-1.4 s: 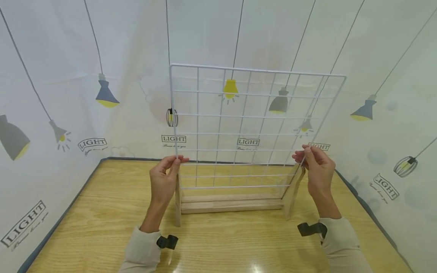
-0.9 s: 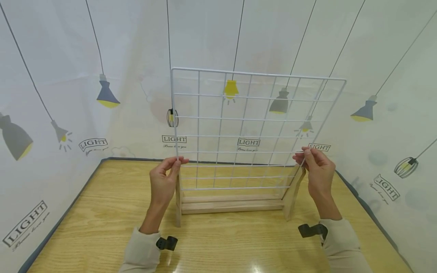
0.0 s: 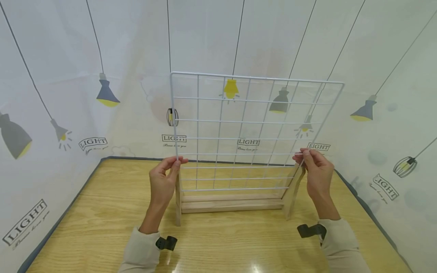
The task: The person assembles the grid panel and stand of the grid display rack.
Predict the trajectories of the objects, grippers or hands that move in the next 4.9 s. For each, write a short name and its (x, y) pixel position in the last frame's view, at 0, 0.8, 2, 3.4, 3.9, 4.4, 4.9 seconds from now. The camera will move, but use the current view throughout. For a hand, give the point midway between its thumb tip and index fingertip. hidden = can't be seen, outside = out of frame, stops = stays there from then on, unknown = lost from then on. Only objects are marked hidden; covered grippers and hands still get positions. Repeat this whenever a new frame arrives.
white wire grid panel: (242, 138) (242, 141) (242, 145) (241, 149) stops

